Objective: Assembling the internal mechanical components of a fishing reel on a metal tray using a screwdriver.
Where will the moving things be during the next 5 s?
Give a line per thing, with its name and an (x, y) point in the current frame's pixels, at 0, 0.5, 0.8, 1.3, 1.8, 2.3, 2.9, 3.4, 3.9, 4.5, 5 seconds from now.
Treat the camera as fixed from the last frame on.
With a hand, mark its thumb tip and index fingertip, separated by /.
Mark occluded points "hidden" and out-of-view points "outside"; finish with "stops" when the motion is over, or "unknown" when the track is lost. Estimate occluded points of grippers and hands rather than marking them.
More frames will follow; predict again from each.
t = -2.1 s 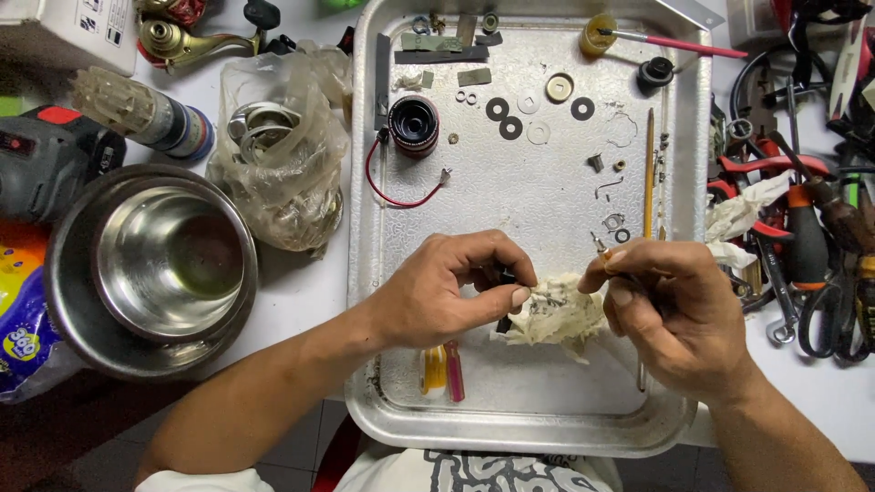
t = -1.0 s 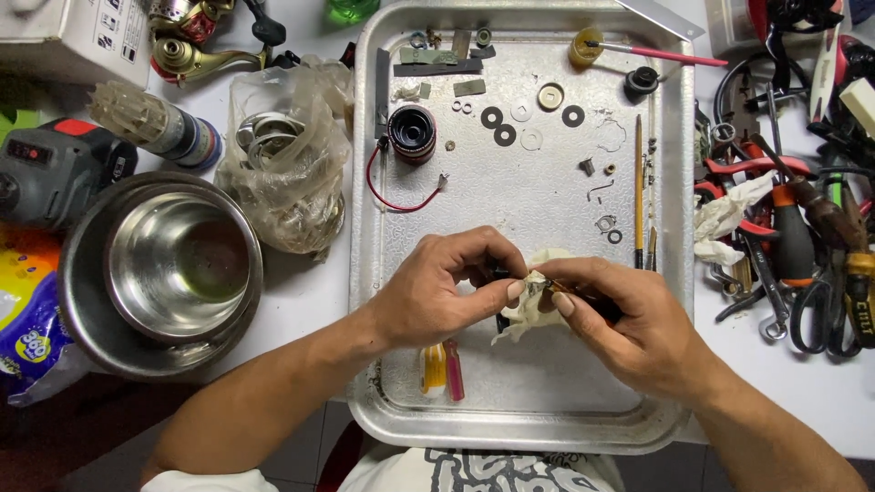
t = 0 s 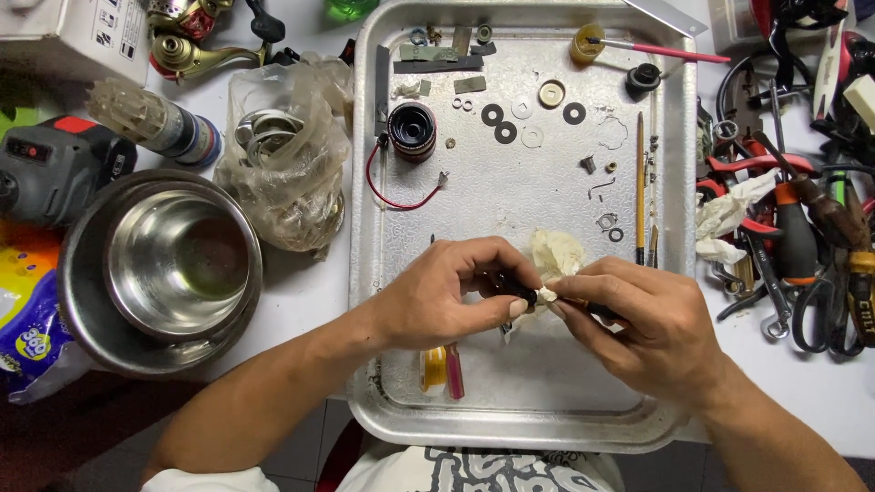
orange and black screwdriver: (602, 312) (606, 302) (595, 311) hidden hidden hidden hidden (638, 284) (645, 301) (640, 322) (615, 319)
crumpled stained tissue: (552, 268) (558, 264) (560, 255) (563, 255) (559, 257) (558, 264) (555, 267) (564, 267) (579, 268) (561, 254) (561, 254)
small black reel arm with round end: (517, 288) (527, 282) (519, 283) (516, 283) (518, 281) (520, 286) (521, 287) (527, 296) (527, 304) (527, 311) (531, 322)
left hand: (523, 307)/(537, 289) (529, 300)/(529, 273) (526, 300)/(530, 275) (530, 299)/(530, 281) (528, 293)/(531, 285) (525, 297)/(531, 296) (525, 296)/(532, 292) (515, 283)/(532, 280) (515, 285)/(534, 288) (521, 288)/(536, 296) (525, 301)/(544, 306)
right hand: (554, 308)/(554, 288) (568, 297)/(562, 277) (560, 295)/(554, 282) (558, 306)/(544, 286) (555, 307)/(546, 294) (558, 318)/(545, 303) (550, 320)/(539, 307) (598, 287)/(591, 250) (602, 304)/(622, 307) (602, 336)/(592, 307) (582, 333)/(563, 317)

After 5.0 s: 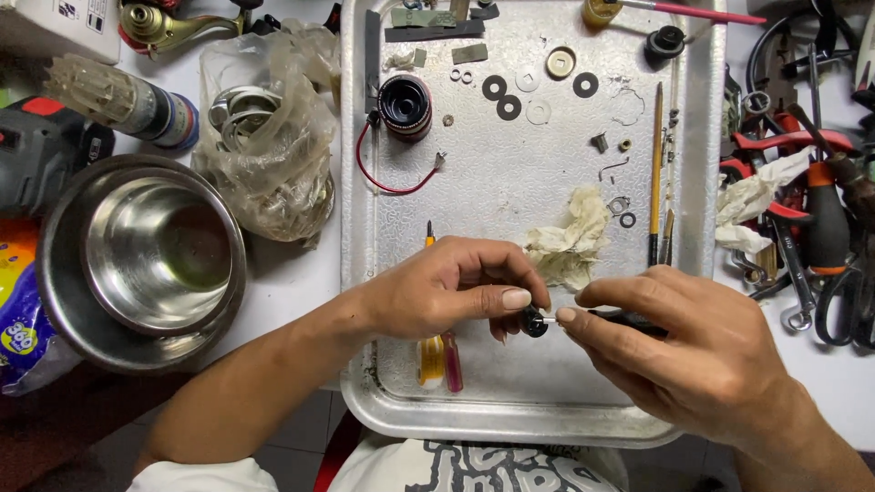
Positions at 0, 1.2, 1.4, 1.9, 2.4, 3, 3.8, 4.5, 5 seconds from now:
orange and black screwdriver: (626, 323) (578, 338) (578, 342) (580, 344) (582, 343) (593, 342) (597, 333) (591, 333) (585, 332)
small black reel arm with round end: (533, 323) (508, 339) (508, 344) (505, 346) (509, 337) (520, 327) stops
left hand: (526, 301)/(547, 304) (523, 312)/(534, 311) (524, 317)/(534, 314) (521, 319)/(531, 319) (521, 308)/(529, 307) (523, 301)/(525, 297) stops
right hand: (588, 337)/(568, 318) (555, 348)/(536, 329) (552, 347)/(539, 335) (557, 354)/(546, 344) (557, 346)/(548, 336) (562, 337)/(556, 322) (558, 333)/(560, 320) (563, 331)/(556, 320) (552, 337)/(552, 322)

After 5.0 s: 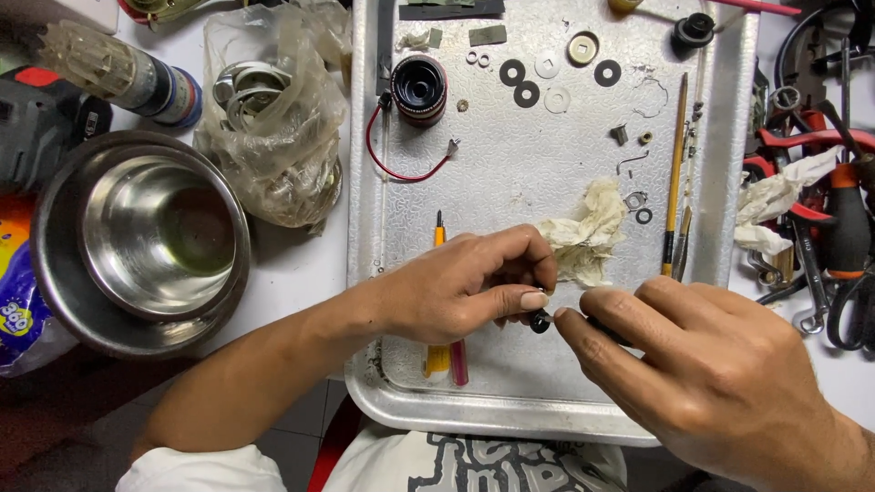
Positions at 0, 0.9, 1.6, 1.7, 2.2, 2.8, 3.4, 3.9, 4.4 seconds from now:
orange and black screwdriver: (610, 332) (605, 329) (615, 329) (618, 331) (615, 323) (617, 318) (618, 319) (670, 272) (752, 223)
small black reel arm with round end: (539, 321) (529, 331) (528, 328) (530, 326) (528, 321) (530, 318) (534, 318) (591, 263) (588, 225)
left hand: (543, 297)/(546, 294) (540, 303)/(547, 302) (540, 300)/(544, 299) (541, 300)/(541, 298) (540, 297)/(539, 294) (543, 293)/(543, 289) (544, 293)/(545, 289) (588, 268)/(595, 245) (576, 245)/(566, 214)
right hand: (575, 336)/(574, 320) (566, 335)/(558, 318) (568, 339)/(572, 332) (569, 340)/(574, 331) (563, 329)/(574, 327) (566, 325)/(570, 314) (570, 328)/(571, 312) (667, 287)/(668, 267) (712, 235)/(715, 223)

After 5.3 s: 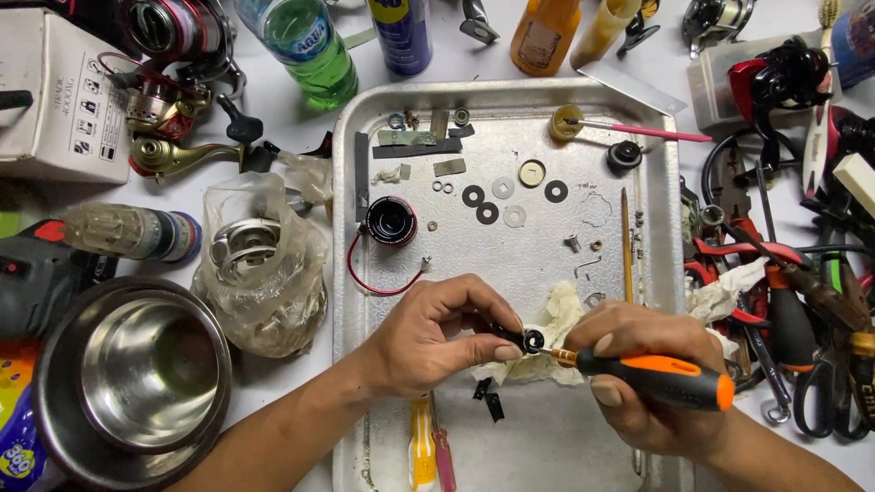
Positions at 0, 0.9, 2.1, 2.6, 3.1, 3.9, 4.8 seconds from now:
orange and black screwdriver: (645, 374) (626, 391) (616, 346) (605, 325) (600, 326) (590, 333) (611, 316)
small black reel arm with round end: (526, 339) (530, 360) (533, 365) (532, 368) (528, 367) (528, 375) (527, 356)
left hand: (512, 356)/(511, 327) (516, 359)/(526, 344) (518, 357)/(527, 346) (520, 360)/(528, 348) (516, 357)/(527, 348) (518, 361)/(528, 352) (516, 350)/(521, 335)
right hand: (606, 383)/(610, 345) (580, 403)/(587, 360) (568, 366)/(584, 333) (568, 349)/(570, 326) (563, 353)/(565, 329) (548, 360)/(549, 344) (569, 333)/(582, 313)

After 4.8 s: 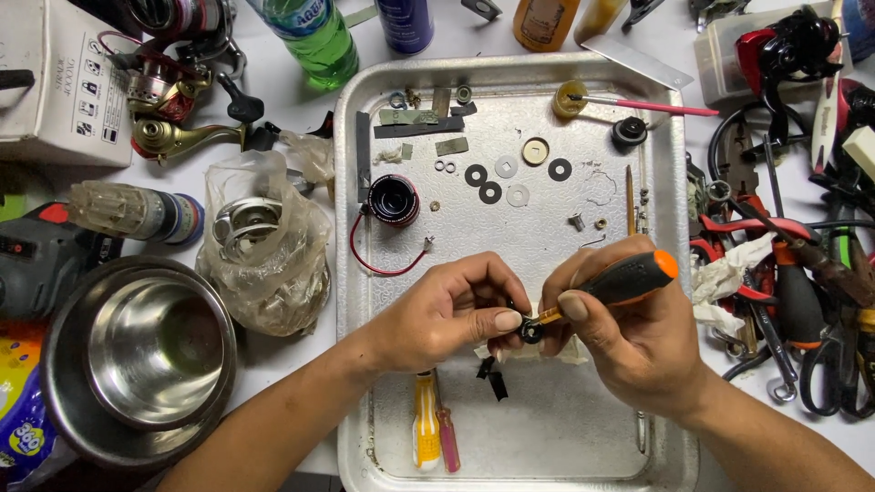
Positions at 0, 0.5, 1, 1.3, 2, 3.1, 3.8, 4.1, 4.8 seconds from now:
orange and black screwdriver: (614, 284) (633, 275) (632, 296) (627, 303) (615, 298) (597, 297) (596, 289) (600, 287) (596, 309)
small black reel arm with round end: (529, 329) (530, 316) (536, 311) (536, 307) (532, 304) (528, 299) (527, 299) (528, 298) (501, 256)
left hand: (517, 322)/(523, 309) (521, 335)/(514, 310) (524, 329)/(516, 321) (522, 325)/(515, 319) (520, 321)/(515, 322) (516, 311)/(506, 323) (514, 312)/(503, 326) (519, 315)/(509, 323) (497, 277)/(487, 265)
right hand: (571, 302)/(584, 283) (594, 283)/(611, 268) (585, 299)/(612, 283) (581, 308)/(605, 284) (570, 304)/(594, 281) (553, 307)/(576, 281) (555, 296)/(578, 276) (557, 294)/(580, 275) (582, 353)/(611, 319)

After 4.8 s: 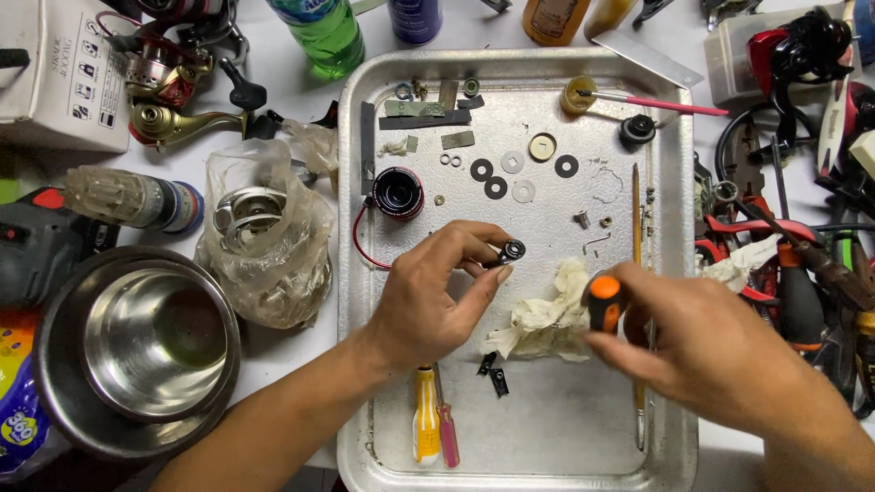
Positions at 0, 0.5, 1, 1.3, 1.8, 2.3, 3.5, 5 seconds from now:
orange and black screwdriver: (604, 306) (554, 392) stops
crumpled stained tissue: (548, 318) (548, 318) (546, 329) (559, 346) (558, 335) (565, 358) (542, 366) (539, 357)
small black reel arm with round end: (509, 251) (520, 269) (526, 280) (530, 284) (535, 299) (537, 312) (534, 321) (531, 313)
small silver notched washer: hidden (604, 281) (584, 272) (572, 268) (554, 260) (546, 256) stops
left hand: (504, 272)/(494, 260) (514, 284)/(502, 273) (518, 295)/(506, 284) (524, 304)/(515, 284) (531, 315)/(523, 298) (527, 326)/(529, 308) (529, 334)/(532, 316) (522, 323)/(525, 304)
right hand: (585, 351)/(616, 317) (551, 426)/(575, 375) (565, 300)/(582, 292) (586, 317)/(607, 303) (583, 308)/(586, 301) (590, 326)/(569, 305) (558, 335)/(555, 317) (554, 335)/(544, 307)

